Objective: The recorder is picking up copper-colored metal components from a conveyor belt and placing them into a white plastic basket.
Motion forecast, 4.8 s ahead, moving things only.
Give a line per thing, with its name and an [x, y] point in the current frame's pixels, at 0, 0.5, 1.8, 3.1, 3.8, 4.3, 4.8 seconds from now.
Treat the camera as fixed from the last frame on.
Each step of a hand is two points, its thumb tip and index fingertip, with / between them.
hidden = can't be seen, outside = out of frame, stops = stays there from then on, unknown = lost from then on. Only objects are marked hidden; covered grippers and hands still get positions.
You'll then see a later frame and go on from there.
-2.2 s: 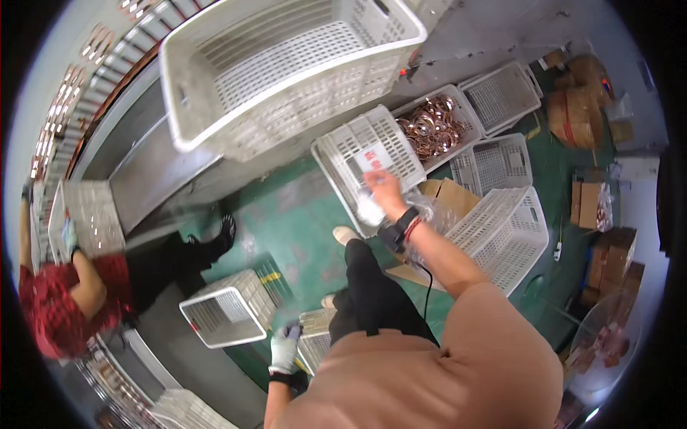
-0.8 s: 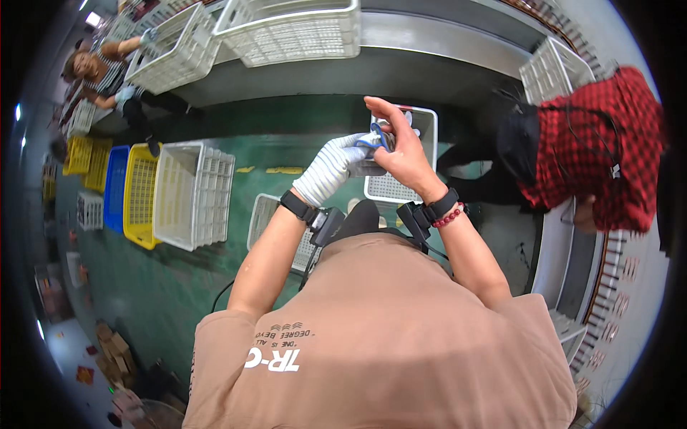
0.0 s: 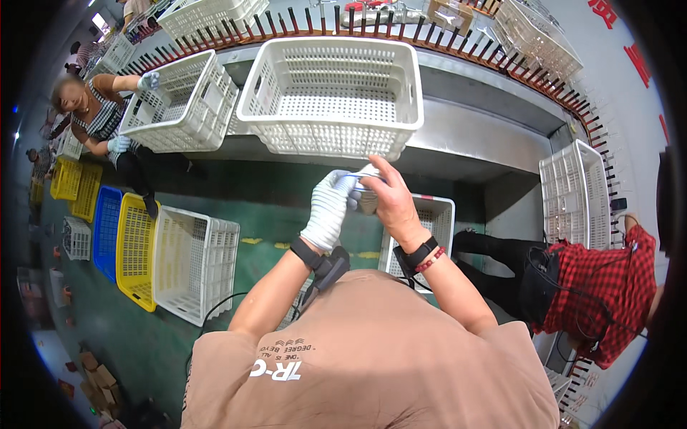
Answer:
left hand: [349, 176]/[357, 179] [346, 133]/[343, 126] [312, 123]/[302, 137] [367, 101]/[353, 103] [438, 122]/[426, 120] [449, 110]/[438, 106] [484, 124]/[475, 122]
right hand: [375, 193]/[366, 181] [360, 112]/[358, 113] [245, 112]/[237, 128] [336, 54]/[343, 58] [402, 69]/[395, 73] [419, 112]/[417, 105] [423, 129]/[422, 125]

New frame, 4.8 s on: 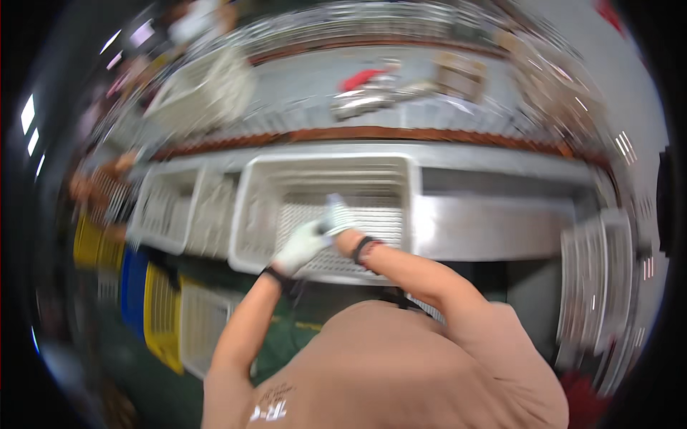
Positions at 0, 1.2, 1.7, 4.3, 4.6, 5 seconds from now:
white perforated plastic basket: [325, 218] [325, 218] [325, 218] [486, 201] [489, 220] [475, 228]
bunch of copper rings: hidden hidden hidden hidden [599, 108] [607, 120]
left hand: [335, 237]/[335, 231] [474, 197]/[490, 197] [485, 201]/[492, 196] [428, 209]/[425, 202] [424, 232]/[414, 223] [408, 230]/[404, 226]
right hand: [315, 230]/[321, 222] [455, 159]/[470, 151] [473, 166]/[482, 151] [560, 73]/[550, 65] [611, 107]/[608, 96] [628, 126]/[619, 130]

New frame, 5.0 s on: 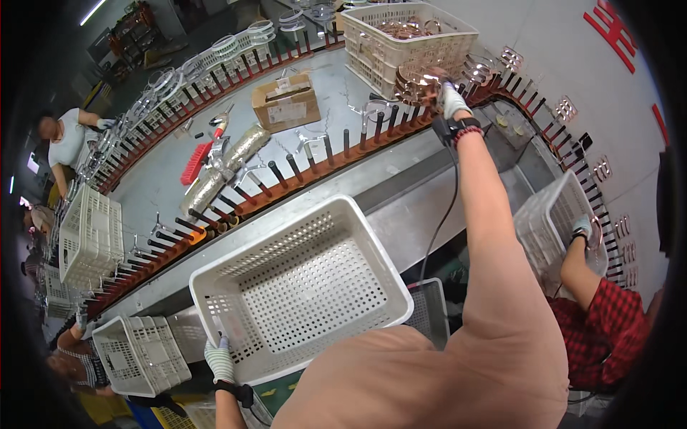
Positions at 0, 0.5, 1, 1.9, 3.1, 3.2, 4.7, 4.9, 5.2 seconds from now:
white perforated plastic basket: [301, 290] [303, 291] [308, 293] [315, 283] [312, 285] [317, 279] [327, 259] [326, 257] [318, 263]
bunch of copper rings: [421, 86] [415, 79] [421, 88] [464, 92] [422, 93] [432, 83] hidden [426, 94] [360, 237]
left hand: [224, 330]/[222, 326] [228, 336]/[226, 333] [243, 335]/[238, 333] [243, 328]/[236, 322] [241, 333]/[239, 330] [245, 328]/[243, 326] [263, 306]/[255, 305] [263, 303]/[255, 305] [257, 307]/[252, 307]
right hand: [456, 75]/[445, 86] [425, 66]/[419, 55] [442, 76]/[432, 78] [462, 90]/[459, 84] [432, 94]/[433, 97] [443, 76]/[443, 72] unknown

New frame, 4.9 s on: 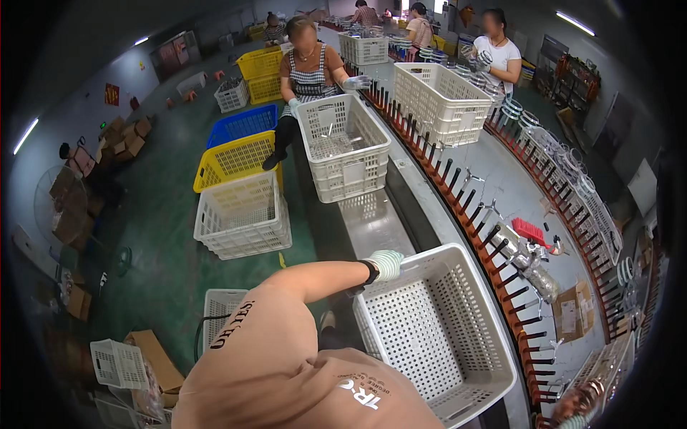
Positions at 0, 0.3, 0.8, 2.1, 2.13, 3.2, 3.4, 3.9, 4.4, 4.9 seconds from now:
white perforated plastic basket: [433, 335] [427, 325] [434, 311] [420, 336] [420, 336] [431, 348] [420, 335] [420, 341] [421, 343] [425, 345]
bunch of copper rings: [577, 403] [455, 362] [448, 372] [445, 387] stops
left hand: [400, 272]/[398, 265] [397, 266]/[397, 261] [400, 263]/[400, 262] [383, 247]/[383, 245] [384, 247]/[384, 245] [388, 253]/[387, 251] [387, 251]/[386, 248] [388, 254]/[388, 253] [392, 256]/[391, 255] [394, 259]/[391, 255]
right hand: [575, 390]/[583, 382] [469, 355]/[466, 351] [451, 368]/[454, 366] [584, 389]/[564, 388] [593, 400]/[569, 400] unknown

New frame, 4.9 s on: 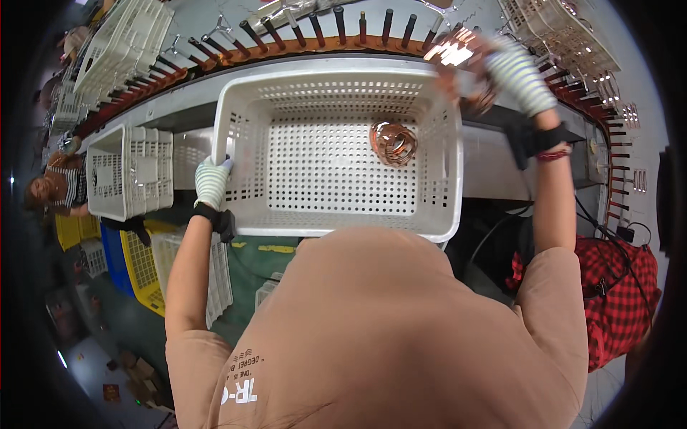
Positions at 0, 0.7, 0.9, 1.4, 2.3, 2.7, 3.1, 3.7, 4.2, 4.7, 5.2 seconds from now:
white perforated plastic basket: [338, 156] [339, 164] [342, 167] [342, 163] [345, 159] [343, 171] [349, 191] [388, 181] [413, 196] [423, 190] [435, 193]
bunch of copper rings: [462, 66] [394, 139] [399, 141] [412, 157] stops
bunch of copper rings: hidden hidden hidden hidden [541, 56] [541, 56] [513, 50] outside [533, 40] [587, 65] [567, 93]
left hand: [230, 160]/[226, 161] [232, 163]/[226, 163] [231, 163]/[225, 162] [231, 164]/[225, 164] [242, 163]/[243, 155] [239, 147]/[234, 122] [504, 65]/[479, 55] [466, 5]/[473, 1] [527, 29]/[525, 27] [584, 51]/[580, 51] [558, 46]/[558, 49]
right hand: [484, 64]/[471, 48] [395, 127]/[397, 123] [413, 127]/[410, 119] [389, 193]/[391, 191] [459, 209]/[483, 193] [442, 229]/[457, 222] [439, 234]/[452, 225] [451, 234]/[461, 227] [451, 235]/[460, 226] [463, 234]/[474, 224] [449, 230]/[462, 218]

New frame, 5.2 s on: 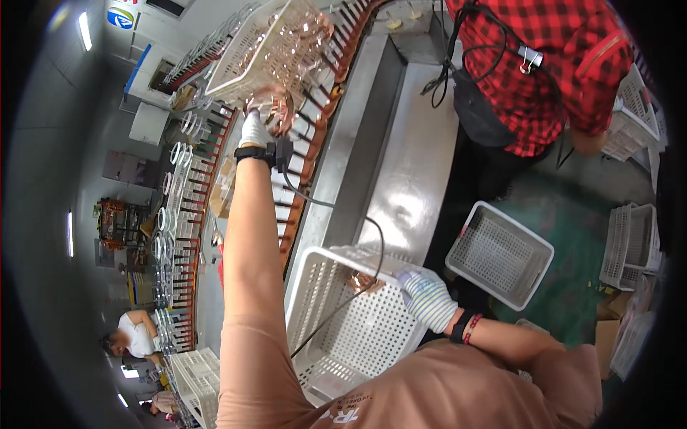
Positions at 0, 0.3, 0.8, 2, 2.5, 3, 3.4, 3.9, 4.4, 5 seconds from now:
white perforated plastic basket: [354, 322] [347, 340] [346, 357] [342, 356] [363, 343] [350, 356] [353, 354] [358, 334] [355, 343] [356, 349]
bunch of copper rings: [270, 109] [233, 163] [292, 278] [341, 321] [350, 323] stops
bunch of copper rings: hidden hidden hidden [221, 191] [230, 203] [182, 229] [182, 191] [210, 191] [227, 238] [353, 397]
left hand: [223, 129]/[228, 123] [216, 159]/[215, 156] [272, 280]/[273, 263] [326, 306]/[326, 296] [205, 200]/[239, 180] [160, 230]/[153, 215] [171, 181]/[186, 174] [216, 184]/[214, 174] [201, 233]/[188, 208] [333, 393]/[332, 382]
right hand: [397, 302]/[390, 286] [398, 302]/[391, 288] [397, 296]/[387, 279] [403, 296]/[397, 279] [411, 298]/[404, 284] [401, 302]/[396, 293] [390, 311]/[387, 303] [390, 300]/[389, 289] [400, 293]/[397, 282] [414, 287]/[416, 261]

